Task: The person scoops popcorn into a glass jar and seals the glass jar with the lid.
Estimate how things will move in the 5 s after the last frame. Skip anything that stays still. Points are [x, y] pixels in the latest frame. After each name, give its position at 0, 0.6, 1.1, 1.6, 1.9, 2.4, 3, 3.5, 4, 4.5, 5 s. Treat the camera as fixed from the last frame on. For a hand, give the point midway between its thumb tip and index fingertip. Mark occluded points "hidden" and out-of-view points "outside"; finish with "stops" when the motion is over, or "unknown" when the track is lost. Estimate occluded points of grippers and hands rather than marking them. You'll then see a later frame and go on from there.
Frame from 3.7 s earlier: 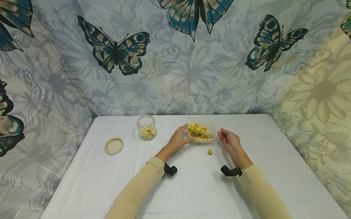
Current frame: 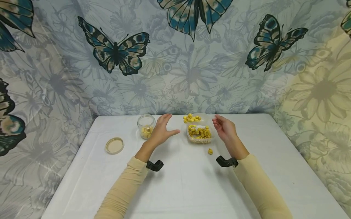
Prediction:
translucent plastic scoop: [199, 118] [192, 116] [188, 114] [184, 114] [180, 113] [173, 112] [165, 114] [162, 114] stops
scoopful of yellow popcorn: [192, 119] [186, 116] [182, 115] [178, 114] [174, 114] [167, 114] [159, 115] [157, 116] [154, 117] [146, 126] [146, 126]
left hand: [180, 122] [172, 120] [167, 119] [161, 118] [157, 118] [150, 119] [148, 122] stops
right hand: [221, 115] [215, 112] [211, 111] [206, 109] [203, 108] [196, 108] [186, 109] [182, 108] [177, 104] [174, 102] [177, 103]

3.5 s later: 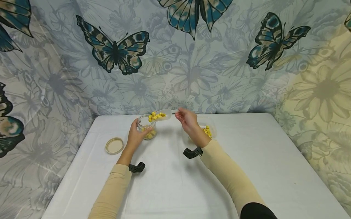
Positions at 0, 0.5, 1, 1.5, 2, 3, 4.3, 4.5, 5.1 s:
translucent plastic scoop: [162, 114] [160, 113] [159, 112] [160, 112] [161, 113] [165, 111] [181, 108] [184, 109] [192, 111]
scoopful of yellow popcorn: [157, 116] [154, 117] [146, 126] [146, 126] [146, 126] [146, 126] hidden hidden hidden
left hand: [149, 123] [149, 123] [149, 123] [149, 123] [149, 123] [148, 122] [158, 116] [160, 117] [168, 119]
right hand: [182, 108] [177, 104] [174, 101] [177, 103] [178, 103] [184, 101] [203, 97] [206, 98] [214, 100]

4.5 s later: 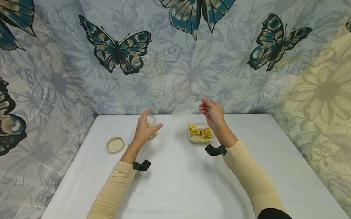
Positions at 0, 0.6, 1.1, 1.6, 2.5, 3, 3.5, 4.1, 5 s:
translucent plastic scoop: [185, 109] [193, 111] [198, 113] [201, 115] [210, 119] [213, 122] [212, 125] [208, 131] [204, 131]
left hand: [161, 116] [169, 119] [174, 120] [180, 124] [189, 128] [195, 130] stops
right hand: [207, 98] [215, 101] [220, 102] [224, 103] [230, 108] [229, 108] [221, 112] [224, 119] [221, 124]

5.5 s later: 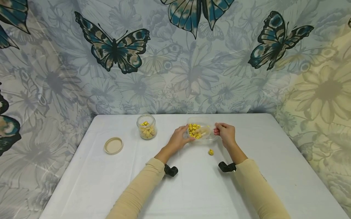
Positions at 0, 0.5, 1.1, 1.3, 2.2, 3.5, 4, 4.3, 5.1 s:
translucent plastic scoop: [204, 131] [204, 131] [204, 130] [204, 130] [204, 129] [205, 128] [205, 127] [204, 126] [204, 122]
right hand: [221, 124] [221, 124] [222, 124] [222, 124] [225, 123] [228, 121] [227, 119] [226, 118] [226, 114]

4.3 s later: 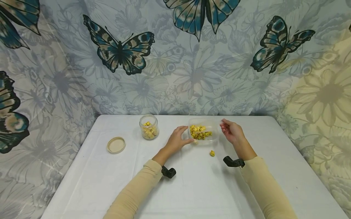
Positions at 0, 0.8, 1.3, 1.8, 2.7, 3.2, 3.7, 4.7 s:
translucent plastic scoop: [206, 127] [205, 123] [202, 120] [198, 118] [189, 115] [185, 114] [179, 113] [166, 115]
scoopful of yellow popcorn: [198, 128] [197, 125] [194, 123] [190, 121] [181, 118] [177, 117] [171, 117] [159, 118]
left hand: [196, 133] [193, 131] [190, 128] [186, 126] [179, 124] [176, 121] [168, 119] [154, 120]
right hand: [228, 119] [228, 116] [225, 113] [221, 110] [213, 107] [208, 106] [203, 105] [188, 108]

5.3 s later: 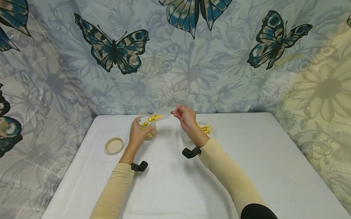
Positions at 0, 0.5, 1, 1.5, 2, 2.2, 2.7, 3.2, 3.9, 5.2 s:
translucent plastic scoop: [161, 114] [157, 112] [157, 112] [157, 113] [157, 114] [157, 114] [158, 114] [161, 112] [170, 108] [184, 105]
scoopful of yellow popcorn: [154, 118] [146, 124] [146, 124] [146, 124] [146, 124] [146, 124] [146, 124] [146, 124] [146, 124] hidden
left hand: [151, 122] [151, 122] [150, 122] [150, 122] [150, 122] [150, 122] [150, 122] [150, 122] [149, 120] [162, 115]
right hand: [181, 105] [170, 101] [172, 101] [173, 102] [174, 103] [174, 103] [176, 103] [180, 102] [191, 97] [206, 94]

